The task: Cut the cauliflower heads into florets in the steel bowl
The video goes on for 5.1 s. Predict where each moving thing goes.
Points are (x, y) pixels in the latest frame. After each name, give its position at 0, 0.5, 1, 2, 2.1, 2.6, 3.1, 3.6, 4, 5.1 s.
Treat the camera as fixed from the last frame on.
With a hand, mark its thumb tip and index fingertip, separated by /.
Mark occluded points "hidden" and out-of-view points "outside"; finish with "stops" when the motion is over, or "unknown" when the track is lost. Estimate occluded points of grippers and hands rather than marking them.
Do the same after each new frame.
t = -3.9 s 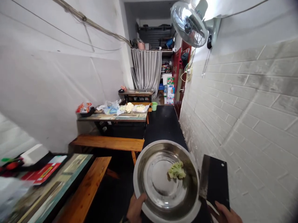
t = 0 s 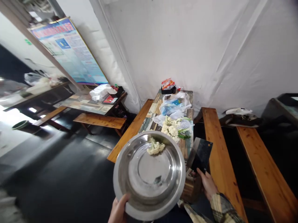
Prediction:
steel bowl: (149, 175) (176, 190) (172, 183) (177, 178) stops
cleaver with wooden handle: (199, 158) (202, 166) (207, 177) (202, 146) (199, 146) (194, 163) (191, 171) (192, 175) (191, 167) (191, 173)
small cauliflower cluster: (156, 147) (183, 176) (180, 167) (189, 154) (189, 154) (180, 165) (179, 176) (180, 180) (179, 178) (184, 178)
left hand: (131, 194)/(130, 193) (158, 206)/(156, 204) (154, 197)/(153, 196) unknown

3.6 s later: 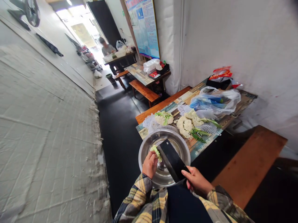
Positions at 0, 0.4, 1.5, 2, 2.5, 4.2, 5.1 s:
steel bowl: (164, 158) (164, 158) (164, 158) (164, 158) (164, 158) (162, 156) (176, 152)
cleaver with wooden handle: (172, 160) (174, 155) (173, 159) (170, 158) (172, 160) (181, 156) (185, 131)
small cauliflower cluster: (156, 152) (158, 152) (160, 153) (161, 155) (161, 154) (163, 163) (184, 153)
small cauliflower stem trimming: hidden hidden hidden hidden hidden (151, 143) (160, 152)
left hand: (156, 158)/(159, 159) (154, 155)/(152, 157) (158, 153)/(155, 157) (159, 153)/(159, 158) (160, 152)/(159, 157) (143, 161)/(143, 160) (170, 174)/(161, 175)
right hand: (180, 170)/(181, 175) (183, 168)/(183, 173) (180, 168)/(179, 172) (180, 169)/(177, 167) (181, 169)/(178, 171) (187, 167)/(185, 165) (195, 136)/(191, 137)

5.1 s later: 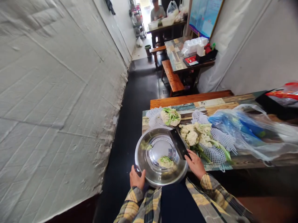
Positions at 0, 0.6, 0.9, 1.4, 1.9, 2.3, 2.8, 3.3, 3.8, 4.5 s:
cleaver with wooden handle: (179, 144) (180, 153) (181, 152) (204, 141) (224, 146) (205, 144) (192, 143) (185, 142) (185, 146) (223, 140)
small cauliflower cluster: (166, 162) (167, 161) (167, 161) (167, 161) (167, 161) (169, 161) (167, 150) (171, 144) (166, 144) (167, 143)
small cauliflower stem trimming: (147, 147) (151, 148) (154, 149) (171, 130) hidden hidden hidden hidden hidden hidden
left hand: (143, 171)/(136, 165) (153, 153)/(154, 145) (155, 151)/(155, 149) (172, 134)/(174, 131) (189, 134)/(188, 129) (170, 164)/(171, 152) (165, 155)/(164, 147) (163, 151)/(166, 149) (164, 151)/(165, 147) (191, 144)/(190, 132)
right hand: (186, 156)/(183, 153) (190, 167)/(185, 163) (190, 166)/(184, 163) (208, 156)/(204, 154) (226, 160)/(220, 160) (211, 158)/(208, 162) (199, 156)/(196, 160) (192, 155)/(190, 159) (192, 158)/(190, 162) (223, 153)/(219, 155)

